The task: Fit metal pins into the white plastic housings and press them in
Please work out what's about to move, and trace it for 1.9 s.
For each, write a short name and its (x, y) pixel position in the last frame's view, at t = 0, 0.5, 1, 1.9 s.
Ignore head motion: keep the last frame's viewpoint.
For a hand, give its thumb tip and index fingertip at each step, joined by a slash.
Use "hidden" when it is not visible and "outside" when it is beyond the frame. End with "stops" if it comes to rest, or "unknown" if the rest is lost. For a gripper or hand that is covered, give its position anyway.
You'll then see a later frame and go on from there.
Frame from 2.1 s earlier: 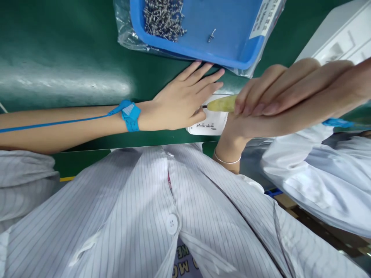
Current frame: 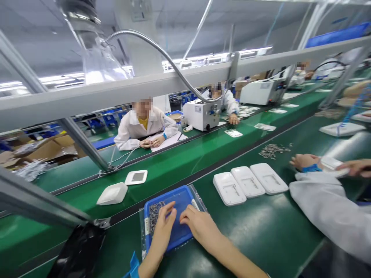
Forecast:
white plastic housing: (229, 188) (229, 188) (229, 188) (216, 260)
left hand: (175, 207)/(173, 202) (190, 233)/(186, 225) (196, 252)/(188, 232) outside/(200, 245)
right hand: (183, 217)/(181, 220) (186, 237)/(189, 231) (204, 230)/(204, 227) outside

